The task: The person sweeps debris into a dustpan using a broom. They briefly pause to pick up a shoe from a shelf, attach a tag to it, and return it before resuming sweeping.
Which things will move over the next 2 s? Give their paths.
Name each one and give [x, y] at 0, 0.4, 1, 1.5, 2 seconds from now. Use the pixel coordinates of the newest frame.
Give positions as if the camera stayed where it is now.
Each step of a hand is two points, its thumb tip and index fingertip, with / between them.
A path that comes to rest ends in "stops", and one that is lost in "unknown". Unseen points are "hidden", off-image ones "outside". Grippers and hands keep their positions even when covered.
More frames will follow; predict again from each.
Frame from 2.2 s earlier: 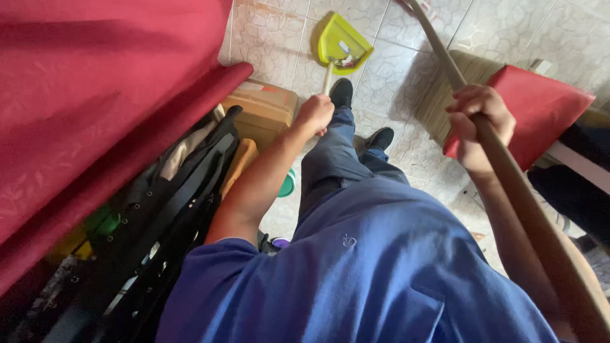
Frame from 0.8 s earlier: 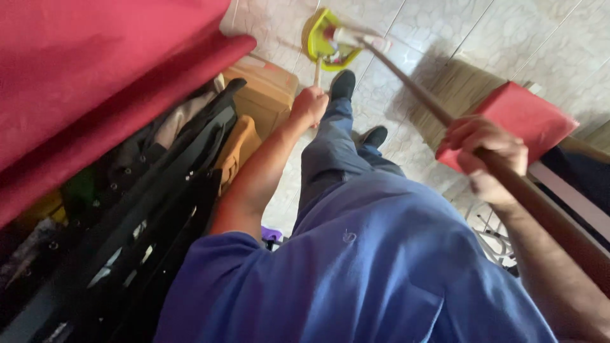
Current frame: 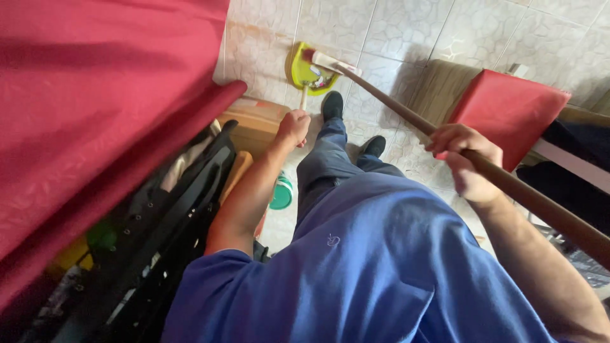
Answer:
yellow long-handled dustpan: [311, 71] [373, 30] outside outside outside
red broom with wooden handle: [412, 118] [549, 88] outside outside outside
left hand: [306, 120]/[310, 119] [349, 87]/[349, 87] outside outside outside
right hand: [447, 149]/[452, 162] [594, 170]/[579, 179] outside outside outside

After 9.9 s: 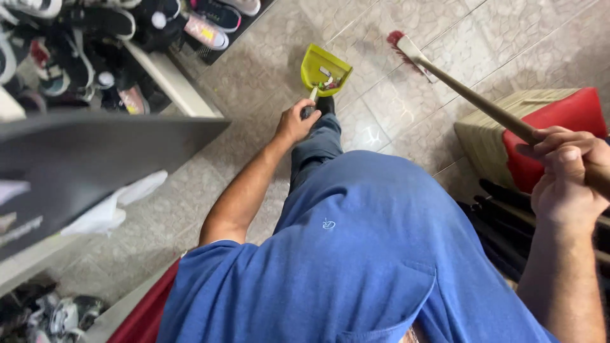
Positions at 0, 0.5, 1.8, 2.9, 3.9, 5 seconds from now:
yellow long-handled dustpan: [324, 72] [354, 10] outside outside outside outside
red broom with wooden handle: [477, 100] outside outside outside outside outside
left hand: [319, 112]/[315, 106] [346, 41]/[342, 36] outside outside outside outside
right hand: [565, 148]/[559, 157] outside outside outside outside outside

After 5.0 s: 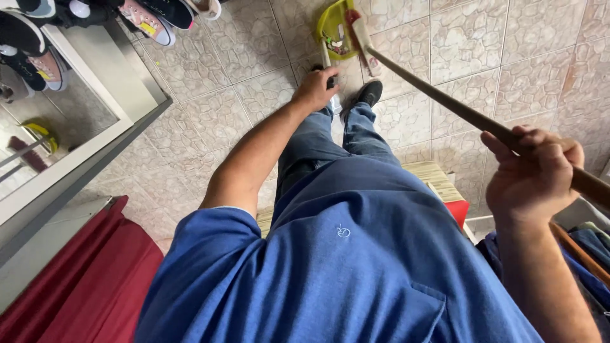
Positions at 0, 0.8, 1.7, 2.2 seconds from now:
yellow long-handled dustpan: [335, 33] [327, 25] stops
red broom with wooden handle: [448, 102] [462, 30] [446, 50] [447, 61]
left hand: [342, 86]/[341, 72] [336, 71]/[330, 59] [334, 75]/[328, 64] [327, 78]/[322, 65]
right hand: [545, 145]/[546, 152] [452, 47]/[464, 56] [458, 101]/[467, 107] [459, 108]/[463, 116]

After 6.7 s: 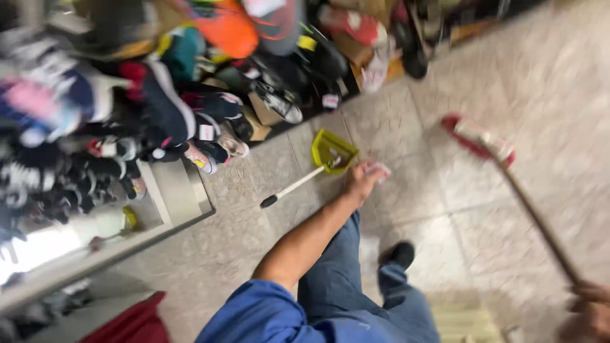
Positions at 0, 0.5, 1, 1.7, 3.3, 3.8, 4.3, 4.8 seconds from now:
red broom with wooden handle: [529, 210] [470, 270] [441, 289] [474, 329] [443, 273] [431, 262] [420, 252] [339, 252]
small white and red price tag: [379, 171] [351, 253] [333, 256] [375, 272] [200, 182] [197, 153] [187, 154] [250, 218]
left hand: [385, 172]/[379, 169] [354, 256]/[356, 243] [347, 265]/[348, 244] [383, 280]/[385, 263] [204, 181]/[199, 176] [196, 151]/[196, 147] [185, 151]/[187, 147] [253, 222]/[253, 211]
right hand: [584, 299]/[572, 305] [460, 301]/[464, 302] [439, 317]/[419, 294] [391, 284]/[399, 272] outside unknown

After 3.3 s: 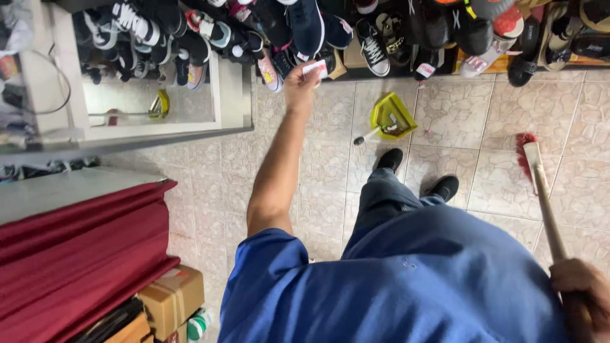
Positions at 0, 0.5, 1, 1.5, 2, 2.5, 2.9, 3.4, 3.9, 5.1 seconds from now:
red broom with wooden handle: [548, 217] [533, 207] [519, 198] [517, 165] [562, 190] [567, 197] [566, 199] [577, 191] [568, 194] [544, 194]
small white and red price tag: [315, 70] [306, 39] [304, 35] [411, 114] [467, 162] [471, 173] [469, 179] [476, 173] [473, 178] [422, 137]
left hand: [320, 69]/[316, 62] [308, 36]/[307, 32] [305, 31]/[305, 28] [414, 119]/[416, 109] [464, 162]/[470, 156] [473, 172]/[477, 167] [470, 175]/[480, 177] [464, 169]/[475, 173] [464, 184]/[475, 190] [418, 135]/[420, 131]

